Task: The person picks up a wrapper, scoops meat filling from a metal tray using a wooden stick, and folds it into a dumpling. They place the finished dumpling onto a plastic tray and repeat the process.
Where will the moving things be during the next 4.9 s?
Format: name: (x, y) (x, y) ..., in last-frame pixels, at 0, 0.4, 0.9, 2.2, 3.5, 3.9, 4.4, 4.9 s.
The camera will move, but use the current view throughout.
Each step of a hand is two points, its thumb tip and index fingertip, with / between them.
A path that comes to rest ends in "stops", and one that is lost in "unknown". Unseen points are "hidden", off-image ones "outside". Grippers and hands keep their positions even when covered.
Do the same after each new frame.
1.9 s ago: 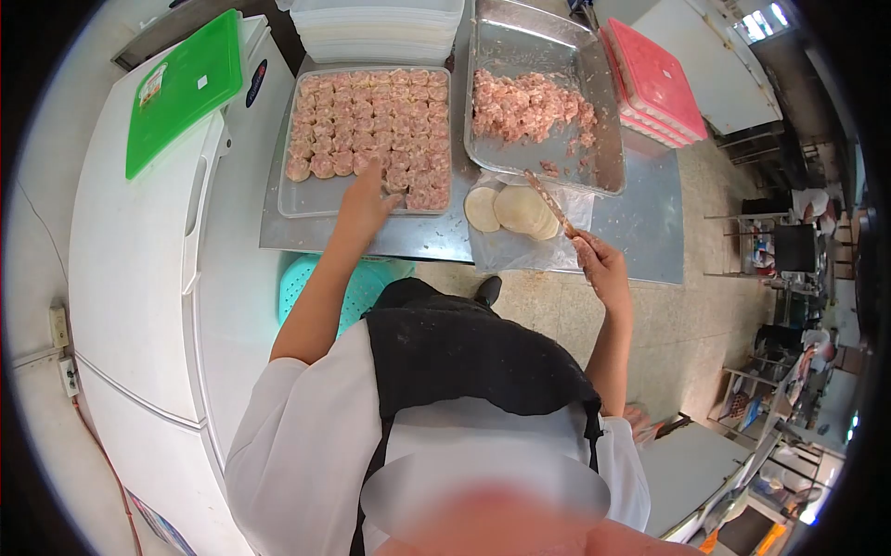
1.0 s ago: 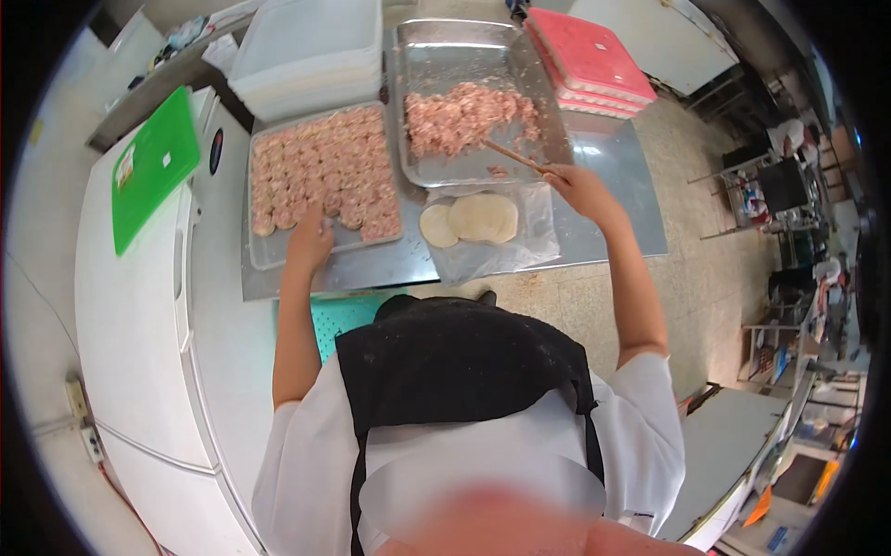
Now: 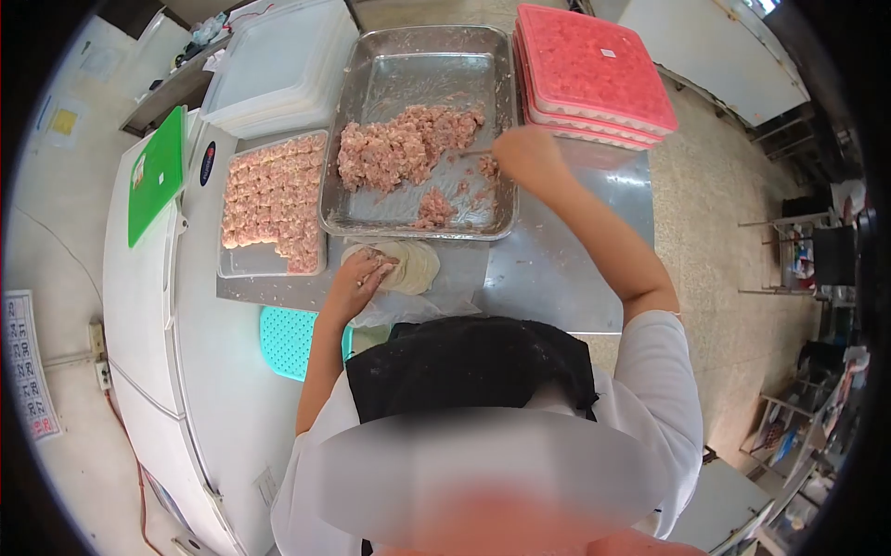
wooden filling stick: (482, 152) (449, 211) (416, 222) (417, 243) (438, 169) (420, 178) (457, 146) (369, 205)
round dumpling wrapper: hidden hidden (394, 266) (332, 246) (364, 169) (387, 168) (354, 156) (340, 189)
left hand: (390, 275)/(392, 264) (390, 273)/(383, 261) (379, 260)/(380, 259) (300, 226)/(321, 222) (328, 151)/(362, 140) (399, 191)/(403, 149) (373, 175)/(354, 140) (352, 215)/(344, 178)
right hand: (509, 160)/(513, 162) (486, 200)/(490, 202) (439, 228)/(449, 229) (415, 264)/(424, 266) (470, 183)/(459, 173) (468, 186)/(454, 175) (482, 153)/(476, 140) (418, 219)/(414, 199)

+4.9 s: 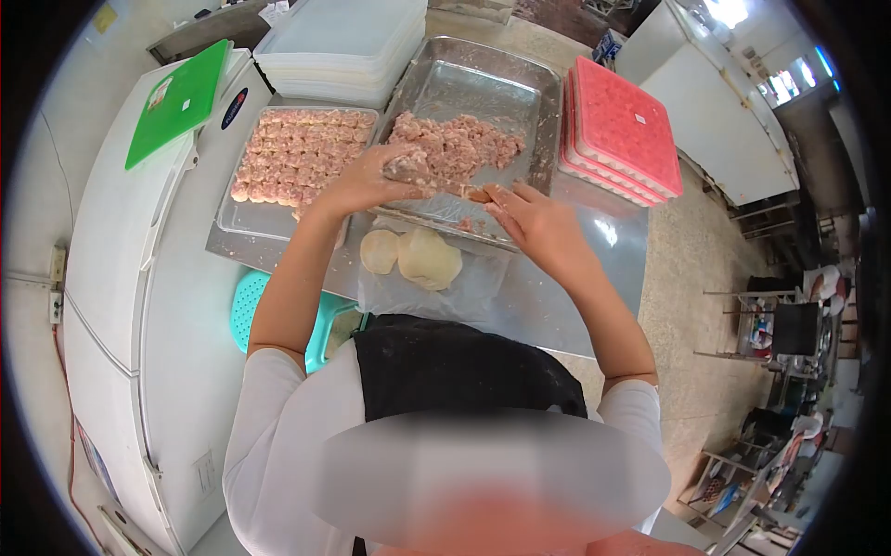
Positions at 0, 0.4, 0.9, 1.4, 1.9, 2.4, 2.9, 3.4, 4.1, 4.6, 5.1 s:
wooden filling stick: (452, 186) (351, 202) (430, 248) (433, 264) (438, 223) (561, 157) (517, 216) (529, 201) (509, 225) (474, 230) (468, 176)
round dumpling wrapper: (405, 167) (323, 176) (283, 221) (300, 229) stops
round dumpling wrapper: hidden hidden hidden hidden hidden hidden (444, 249) (431, 244) (429, 238) (383, 206) (442, 153)
left hand: (420, 193)/(413, 157) (326, 205)/(327, 160) (276, 235)/(278, 204) (281, 228)/(288, 198) (279, 218)/(285, 194) (337, 206)/(340, 192) (445, 266)/(450, 250) (416, 237)/(417, 237) (425, 239)/(420, 232) (371, 181)/(387, 183) (401, 123)/(437, 124)
right hand: (498, 212)/(496, 194) (385, 228)/(387, 209) (437, 289)/(440, 277) (439, 307)/(442, 297) (458, 265)/(459, 251) (579, 156)/(580, 160) (546, 224)/(546, 225) (552, 207)/(555, 208) (536, 230)/(538, 235) (492, 235)/(504, 239) (474, 195)/(472, 192)

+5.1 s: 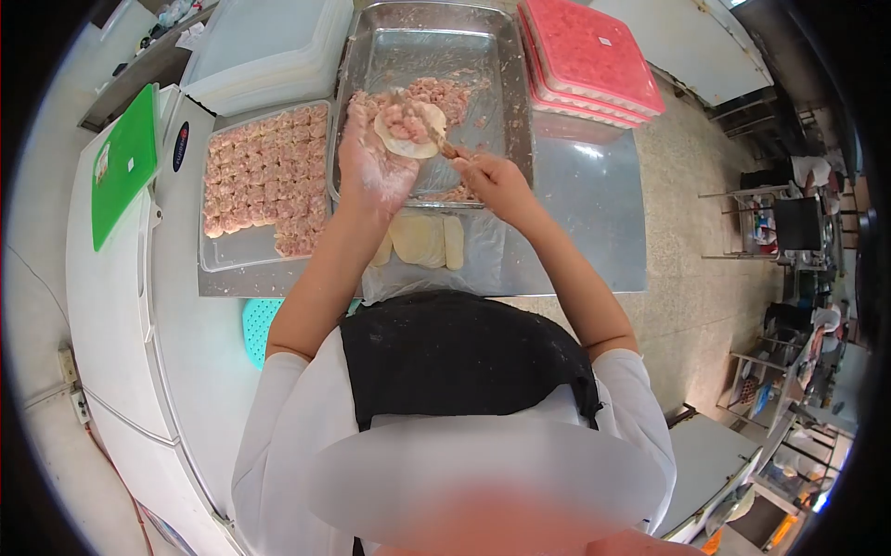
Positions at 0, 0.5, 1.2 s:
wooden filling stick: (444, 146) (477, 149) (480, 163)
round dumpling wrapper: (409, 129) (412, 136) (442, 159)
left hand: (356, 110)/(396, 100) (358, 114)/(400, 106) (459, 186)/(449, 147)
right hand: (456, 165)/(452, 160) (522, 177)/(514, 152) (523, 171)/(507, 159)

